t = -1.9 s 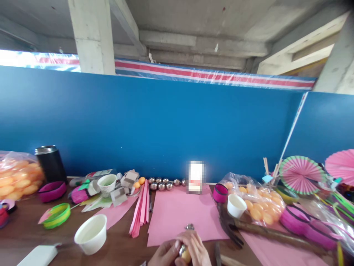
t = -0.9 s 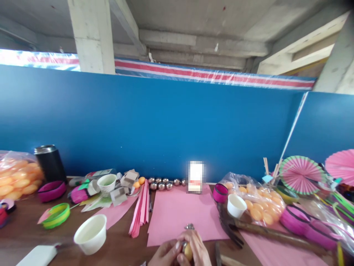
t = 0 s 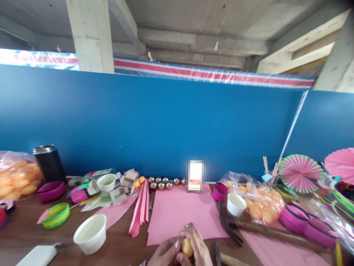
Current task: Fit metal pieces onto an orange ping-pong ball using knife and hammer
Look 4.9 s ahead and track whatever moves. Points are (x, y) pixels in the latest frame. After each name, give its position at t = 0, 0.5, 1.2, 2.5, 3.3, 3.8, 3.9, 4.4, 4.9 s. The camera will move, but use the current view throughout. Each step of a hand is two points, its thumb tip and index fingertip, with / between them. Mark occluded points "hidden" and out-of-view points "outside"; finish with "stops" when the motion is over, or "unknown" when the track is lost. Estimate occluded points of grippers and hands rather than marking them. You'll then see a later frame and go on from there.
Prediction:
orange ping-pong ball studded with metal tacks: (186, 248) (185, 249) (182, 247) (183, 247) (184, 241) (177, 231) stops
left hand: (180, 241)/(187, 247) (182, 249)/(187, 250) (180, 246)/(187, 249) (180, 243)/(185, 254) (178, 239)/(185, 240) (175, 236)/(176, 219) (175, 237)/(176, 218) (178, 242)/(177, 221) (177, 240)/(176, 221)
right hand: (180, 257)/(180, 238) (190, 249)/(181, 234) (178, 258)/(178, 236) (177, 261)/(181, 241) (179, 252)/(182, 225) (208, 222)/(204, 215) (206, 220)/(202, 216) (196, 235)/(192, 234) (196, 235)/(194, 237)

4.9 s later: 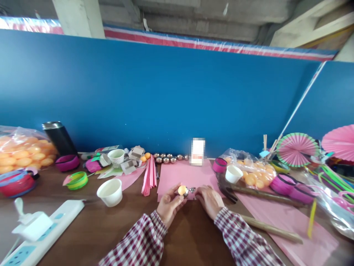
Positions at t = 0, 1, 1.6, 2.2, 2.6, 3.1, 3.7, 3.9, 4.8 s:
right hand: (198, 195)/(196, 197) (198, 188)/(197, 191) (196, 189)/(195, 190) (194, 191)/(193, 192) (193, 192)/(193, 193) (192, 194)/(192, 197) (191, 194)/(192, 199) stops

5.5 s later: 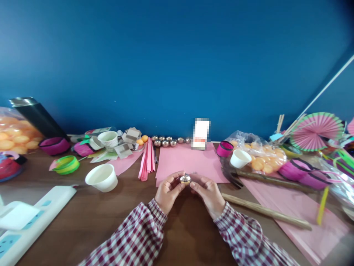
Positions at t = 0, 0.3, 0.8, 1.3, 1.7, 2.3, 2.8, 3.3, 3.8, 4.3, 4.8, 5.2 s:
silver metal thumbtack: hidden hidden hidden hidden hidden hidden hidden hidden (195, 187) (194, 184) (193, 181) (192, 179)
left hand: (185, 184)/(185, 173) (186, 184)/(185, 173) (185, 185)/(185, 173) (184, 182)/(184, 172) (184, 181)/(185, 172) (182, 180)/(185, 175) (183, 181)/(184, 175) (184, 180)/(183, 177) (182, 179)/(182, 174) (175, 175)/(178, 169) stops
right hand: (192, 183)/(190, 175) (191, 184)/(189, 176) (191, 184)/(189, 176) (191, 182)/(189, 175) (190, 184)/(190, 176) (190, 186)/(189, 179) (190, 187)/(189, 177) (188, 190)/(186, 179) (200, 178)/(196, 173) (198, 187)/(196, 189) (196, 183)/(194, 184) (195, 181)/(193, 182)

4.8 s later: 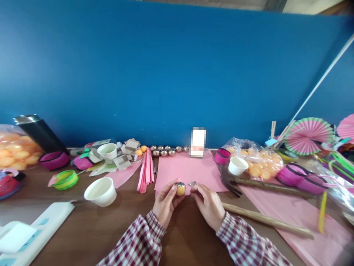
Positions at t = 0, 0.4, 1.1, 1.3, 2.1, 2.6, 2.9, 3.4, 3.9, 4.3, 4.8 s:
left hand: (175, 187)/(178, 180) (174, 188)/(177, 180) (178, 188)/(179, 179) (177, 188)/(180, 180) (183, 193)/(183, 182) (183, 194)/(183, 182) stops
right hand: (195, 193)/(192, 195) (193, 191)/(191, 192) (192, 191)/(191, 190) (193, 191)/(191, 193) (191, 192)/(191, 195) (191, 192)/(190, 197) (190, 193)/(190, 197) (190, 193)/(190, 198) (190, 193)/(190, 199) (189, 195)/(191, 201) (189, 196)/(189, 188)

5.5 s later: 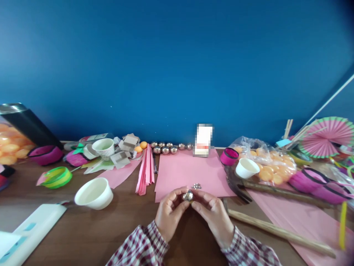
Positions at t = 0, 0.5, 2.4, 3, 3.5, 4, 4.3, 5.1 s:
orange ping-pong ball studded with metal tacks: (188, 197) (188, 195) (185, 195) (184, 196) (184, 194) (173, 188) (176, 189) (179, 191)
small hammer with light wooden handle: (268, 228) (268, 228) (268, 228) (268, 228) (257, 219) (237, 196) (227, 202) (222, 207)
left hand: (188, 202)/(188, 190) (187, 199)/(188, 188) (178, 191)/(184, 183) (179, 194)/(184, 183) (186, 199)/(181, 182) (178, 192)/(174, 181) (181, 195)/(176, 180) (184, 198)/(179, 182)
right hand: (193, 203)/(191, 190) (194, 200)/(191, 190) outside (254, 236)/(238, 214) (256, 222)/(246, 214) (233, 196)/(230, 187) (228, 210)/(223, 194) (224, 213)/(219, 194)

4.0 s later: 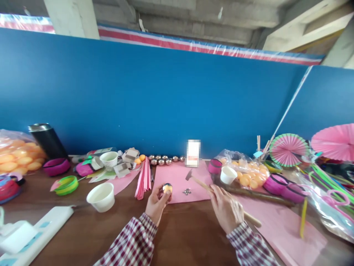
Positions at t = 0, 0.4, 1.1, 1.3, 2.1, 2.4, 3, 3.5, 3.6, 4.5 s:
small hammer with light wooden handle: (218, 196) (210, 201) (206, 204) (207, 201) (206, 202) (206, 201) (206, 203) (207, 202) stops
left hand: (170, 192)/(168, 185) (173, 194)/(170, 184) (175, 198)/(172, 187) (174, 196)/(171, 186) (176, 198)/(172, 188) (177, 199)/(173, 188) (176, 198)/(171, 189) (172, 193)/(172, 185) (173, 193)/(173, 187) (168, 190)/(171, 187)
right hand: (213, 193)/(211, 187) (208, 204)/(206, 193) (205, 207)/(202, 192) (207, 206)/(204, 191) (206, 206)/(203, 192) (206, 206)/(203, 191) (206, 205)/(203, 191) (206, 206)/(204, 191) stops

